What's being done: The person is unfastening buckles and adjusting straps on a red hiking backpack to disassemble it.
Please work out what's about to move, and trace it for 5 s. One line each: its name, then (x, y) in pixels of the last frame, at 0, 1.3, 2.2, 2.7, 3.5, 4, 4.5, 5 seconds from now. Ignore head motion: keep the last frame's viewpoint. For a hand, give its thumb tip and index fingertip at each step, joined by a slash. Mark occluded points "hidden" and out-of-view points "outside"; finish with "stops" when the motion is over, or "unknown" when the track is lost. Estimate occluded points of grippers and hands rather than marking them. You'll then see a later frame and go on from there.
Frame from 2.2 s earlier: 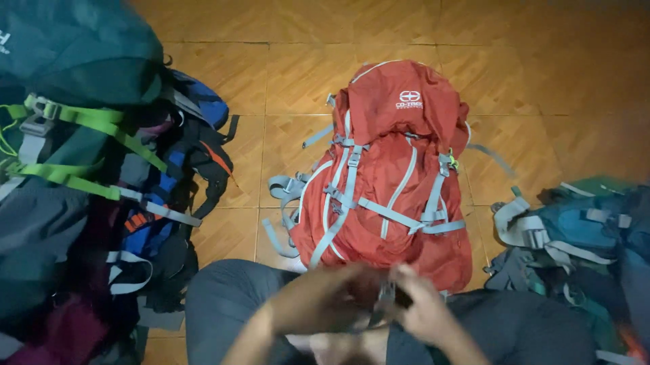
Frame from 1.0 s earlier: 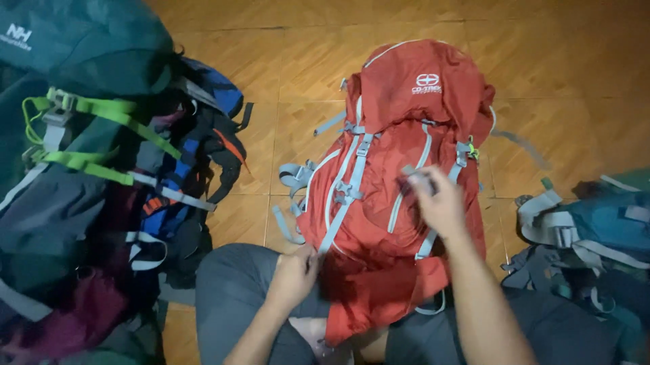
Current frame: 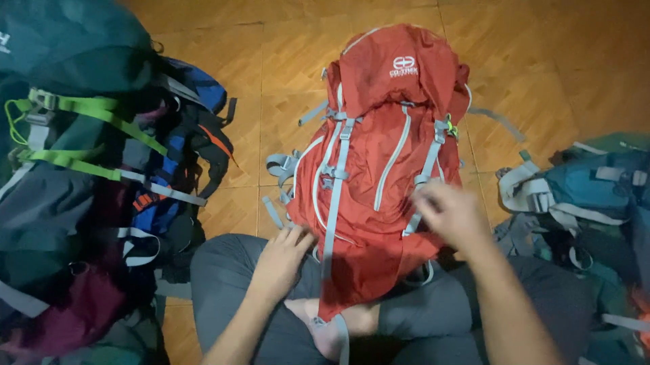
red hiking backpack: (381, 162) (385, 157) (371, 149) (377, 150) (372, 153) (371, 156) (367, 157) (365, 156)
left hand: (293, 259)/(313, 241) (320, 201)/(317, 210) (311, 183)/(324, 174) (332, 187)/(336, 179) (331, 194)/(334, 186) (327, 187)/(329, 179) (320, 185)/(328, 174) (318, 185)/(325, 167)
right hand: (417, 199)/(418, 201) (430, 214)/(428, 191) (338, 214)/(336, 210) (341, 194)/(338, 199) (328, 197)/(333, 193) (343, 197)/(343, 202) stops

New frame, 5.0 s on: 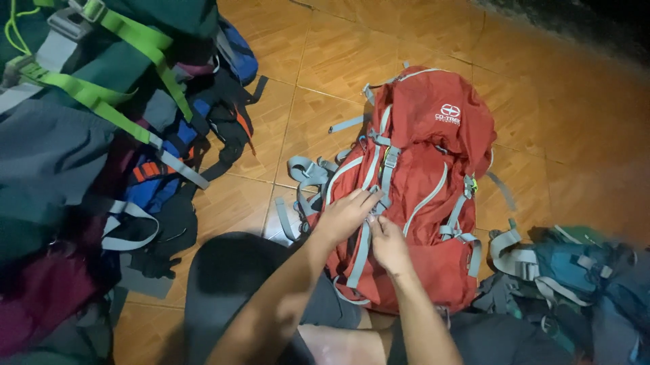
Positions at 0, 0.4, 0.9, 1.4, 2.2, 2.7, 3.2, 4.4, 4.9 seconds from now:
red hiking backpack: (416, 193) (416, 194) (410, 201) (420, 205) (440, 195) (432, 192) (421, 189) (428, 196) (439, 198)
left hand: (365, 209)/(381, 194) (363, 206)/(379, 194) (360, 212)/(376, 202) (351, 209)/(370, 204) (462, 247)/(469, 247) (440, 243)/(448, 240) (436, 244)/(445, 240) (395, 212)/(387, 211) (385, 296)/(395, 261)
right hand: (373, 220)/(368, 230) (376, 220)/(370, 228) (374, 212)/(371, 220) (436, 230)/(451, 228) (466, 282)/(470, 276) (457, 264)/(453, 260) (453, 257)/(449, 266) (450, 243)/(450, 238) (454, 239)/(468, 228)

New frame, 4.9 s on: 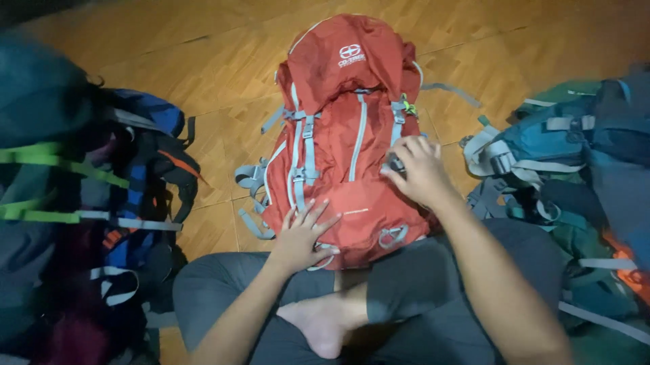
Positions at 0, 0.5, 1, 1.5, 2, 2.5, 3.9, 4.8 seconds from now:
red hiking backpack: (347, 144) (345, 131) (331, 106) (336, 108) (338, 105) (345, 98) (346, 102) (333, 108)
left hand: (337, 254)/(338, 218) (319, 247)/(328, 206) (286, 184)/(269, 188) (269, 210)/(264, 207) (377, 192)/(388, 168) (360, 151)/(366, 140) (378, 183)/(379, 178) (297, 189)/(289, 194)
right hand: (384, 174)/(391, 157) (388, 223)/(368, 203) (413, 196)/(429, 185) (373, 218)/(386, 204) (380, 219)/(378, 214) (378, 194)/(373, 183) (387, 187)/(398, 173) (295, 230)/(288, 218)

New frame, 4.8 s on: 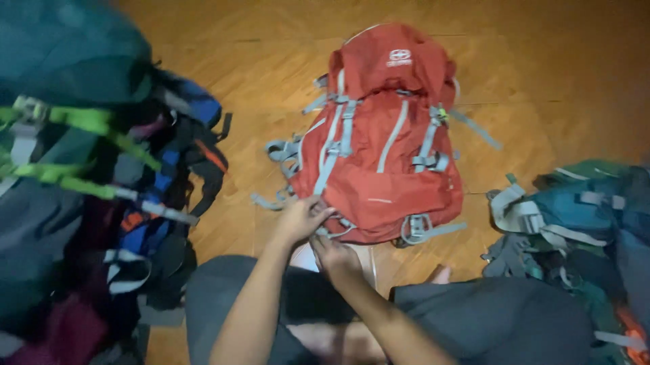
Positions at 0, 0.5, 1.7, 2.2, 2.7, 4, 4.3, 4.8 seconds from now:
red hiking backpack: (384, 140) (369, 141) (374, 147) (375, 148) (377, 147) (379, 146) (377, 145) (383, 156)
left hand: (334, 211)/(323, 213) (323, 223)/(345, 214) (363, 226)/(375, 212) (367, 221)/(372, 219) (369, 230)/(377, 221) (364, 237)/(381, 225) (369, 236)/(379, 227) (335, 182)/(310, 183)
right hand: (317, 250)/(314, 236) (329, 250)/(327, 244) (368, 242)/(366, 234) (373, 242)/(369, 237) (375, 242)/(371, 242) (385, 240)/(401, 243) (375, 244)/(384, 248) (391, 273)/(382, 267)

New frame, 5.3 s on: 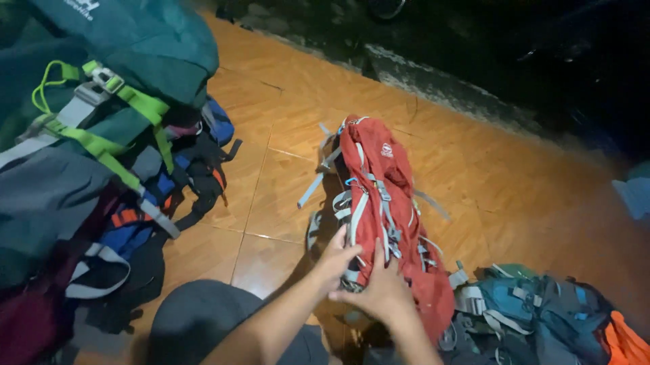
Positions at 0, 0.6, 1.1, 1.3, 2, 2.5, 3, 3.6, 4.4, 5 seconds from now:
red hiking backpack: (386, 225) (361, 226) (360, 233) (365, 230) (364, 212) (361, 221) (384, 229) (412, 232) (375, 229) (402, 236)
left hand: (363, 248)/(361, 223) (374, 254)/(380, 244) (302, 354)/(305, 302) (290, 324)/(290, 311) (314, 240)/(300, 218) (334, 262)/(352, 258) (180, 223)/(211, 227) (167, 241)/(132, 213) (127, 264)/(108, 254) (237, 267)/(214, 277)
right hand: (329, 297)/(382, 238) (453, 270)/(458, 255) (415, 300)/(446, 296) (406, 315)/(431, 294) (365, 300)/(364, 294) (387, 265)/(392, 236) (467, 253)/(490, 238) (519, 269)/(545, 262) (447, 310)/(446, 309) (472, 277)/(484, 267)

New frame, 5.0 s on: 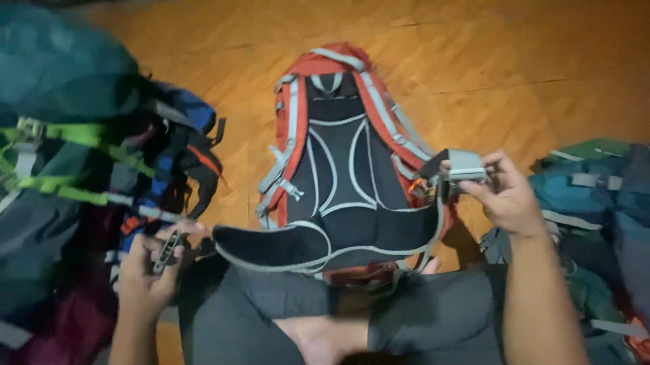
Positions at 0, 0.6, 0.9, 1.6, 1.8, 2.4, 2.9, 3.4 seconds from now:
red hiking backpack: (343, 170) (376, 174) (401, 177) (386, 175) (400, 176) (424, 171) (410, 171) (384, 168)
left hand: (176, 251)/(156, 265) (429, 199)/(419, 190) (395, 182)/(390, 192) unknown
right hand: (462, 186)/(477, 170) (460, 171)/(465, 170) (451, 173)/(439, 157) (476, 194)/(481, 190) (470, 182)/(468, 171) (421, 201)/(429, 196) (411, 212)/(409, 186) (383, 221)/(377, 216)

